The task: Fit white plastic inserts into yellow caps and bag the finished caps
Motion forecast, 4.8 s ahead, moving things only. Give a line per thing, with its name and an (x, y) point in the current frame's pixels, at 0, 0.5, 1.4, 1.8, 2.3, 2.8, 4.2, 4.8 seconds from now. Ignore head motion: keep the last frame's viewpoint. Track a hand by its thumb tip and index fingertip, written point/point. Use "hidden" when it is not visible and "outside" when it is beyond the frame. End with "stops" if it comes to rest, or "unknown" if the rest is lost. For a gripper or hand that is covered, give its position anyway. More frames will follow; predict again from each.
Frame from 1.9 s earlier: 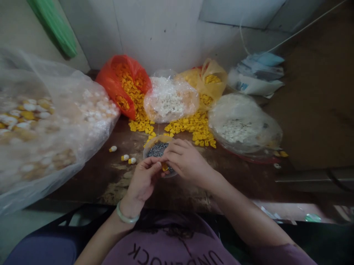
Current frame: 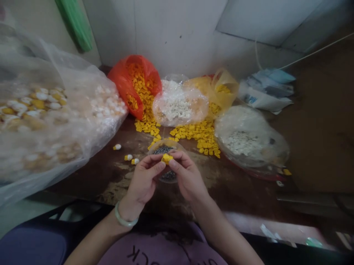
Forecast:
yellow plastic cap: (165, 158) (164, 159) (163, 163) (163, 163) (160, 162) (163, 161) (190, 177) (180, 183)
yellow plastic cap half: (169, 158) (168, 159) (166, 163) (165, 164) hidden hidden hidden hidden
white plastic insert: hidden hidden hidden hidden hidden hidden (205, 166) (182, 183)
left hand: (166, 163)/(162, 157) (166, 164)/(161, 157) (165, 168)/(159, 159) (165, 168)/(160, 159) (162, 164)/(158, 157) (162, 160)/(159, 155) (190, 179)/(193, 176) (172, 187)/(183, 190)
right hand: (168, 162)/(171, 159) (169, 162)/(170, 160) (166, 166)/(165, 163) (165, 166)/(164, 163) (162, 162)/(160, 153) (171, 160)/(168, 152) (206, 172)/(198, 164) (181, 183)/(178, 182)

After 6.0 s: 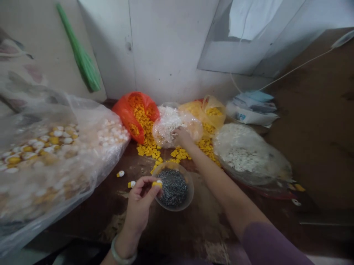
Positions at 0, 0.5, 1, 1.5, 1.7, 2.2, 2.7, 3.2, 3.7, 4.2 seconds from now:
yellow plastic cap: (157, 184) (162, 187) (165, 194) (162, 193) (161, 195) (155, 198) (147, 205) (116, 192) hidden hidden
white plastic insert: (160, 182) (166, 187) hidden hidden hidden hidden hidden hidden hidden hidden
white plastic dome: hidden hidden (172, 191) (171, 192) (166, 193) (161, 199) (154, 206) (119, 191) hidden hidden
left hand: (160, 185)/(157, 182) (164, 187)/(162, 183) (167, 198)/(163, 190) (166, 199)/(160, 190) (166, 200)/(159, 192) (161, 203)/(153, 196) (156, 209)/(148, 203) (123, 191)/(123, 187) (120, 179)/(127, 173) (120, 202)/(130, 194)
right hand: (171, 135)/(171, 135) (166, 181)/(164, 180) (169, 195)/(169, 188) (162, 199)/(166, 190) (160, 197)/(164, 192) (152, 205)/(158, 198) (145, 214)/(149, 205) (149, 188)/(144, 182) (132, 179)/(126, 177) (134, 184)/(131, 183)

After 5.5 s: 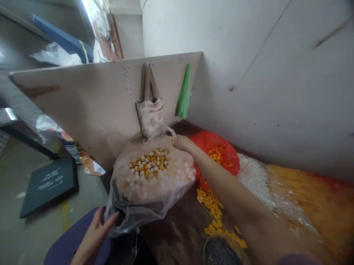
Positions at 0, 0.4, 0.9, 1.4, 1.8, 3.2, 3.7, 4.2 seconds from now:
large clear bag of finished caps: (152, 178) (144, 159) (140, 120) (108, 109) (100, 122) (149, 148) (162, 178) (161, 175)
left hand: (118, 207)/(110, 204) (87, 183)/(92, 184) (78, 60)/(77, 67) (109, 23)/(97, 18) (122, 38)/(112, 36) (137, 231)/(171, 196) (143, 209)/(139, 178) (136, 204)/(143, 196)
right hand: (173, 143)/(176, 137) (197, 116)/(194, 115) (208, 61)/(220, 57) (148, 36)/(141, 23) (111, 65)/(123, 50) (163, 165)/(156, 150) unknown

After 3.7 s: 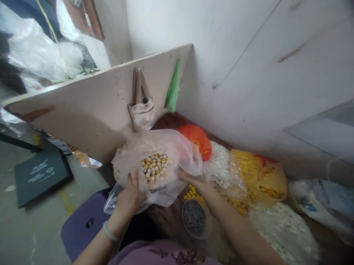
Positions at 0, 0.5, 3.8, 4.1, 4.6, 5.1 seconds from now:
large clear bag of finished caps: (155, 168) (154, 166) (143, 153) stops
yellow plastic cap: hidden hidden hidden hidden (190, 211) (203, 224)
left hand: (142, 192)/(137, 171) (137, 190)/(141, 183) (173, 208)/(175, 209) (189, 201)/(190, 200) (195, 217)/(191, 206) (202, 225)/(202, 217)

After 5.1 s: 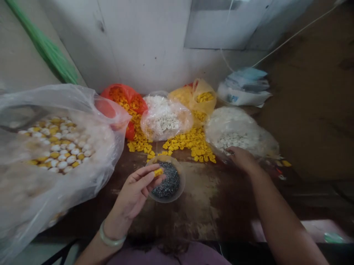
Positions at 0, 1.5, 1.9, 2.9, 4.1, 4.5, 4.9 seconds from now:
yellow plastic cap: (159, 172) (151, 175) (155, 179) (160, 178) (148, 173) (149, 174) (151, 177)
yellow plastic cap half: hidden hidden hidden hidden hidden (178, 158) (159, 174)
left hand: (156, 173)/(156, 166) (150, 174)/(150, 172) (156, 179)/(153, 175) (160, 178)/(157, 175) (147, 174)/(146, 169) (148, 175)/(148, 168) (150, 177)/(149, 171)
right hand: (230, 155)/(226, 152) (158, 171)/(156, 175) (157, 175)/(155, 177) (164, 172)/(158, 172) (172, 156)/(167, 154) (181, 156)/(177, 153) (160, 171)/(160, 170)

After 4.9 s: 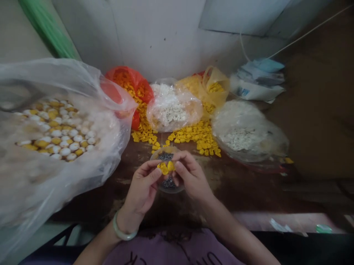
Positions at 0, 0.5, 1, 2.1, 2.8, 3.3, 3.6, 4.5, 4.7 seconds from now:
yellow plastic cap: (163, 169) (163, 166) (158, 169) (163, 166) (165, 175) (167, 178) (166, 177) (150, 164) (150, 164)
white plastic insert: hidden hidden hidden hidden (172, 170) (169, 172) (169, 173) (153, 162) (153, 161)
left hand: (163, 169)/(159, 162) (164, 169)/(158, 164) (162, 171)/(157, 165) (166, 166)/(160, 160) (167, 178)/(162, 169) (167, 179)/(168, 176) (166, 176)/(170, 175) (152, 164)/(150, 159) (152, 163)/(150, 159)
right hand: (173, 163)/(172, 162) (165, 166)/(167, 165) (158, 175)/(161, 174) (234, 147)/(230, 144) (175, 171)/(169, 165) (173, 170)/(168, 174) (170, 171)/(170, 175) (167, 122)/(169, 119) (168, 122)/(169, 119)

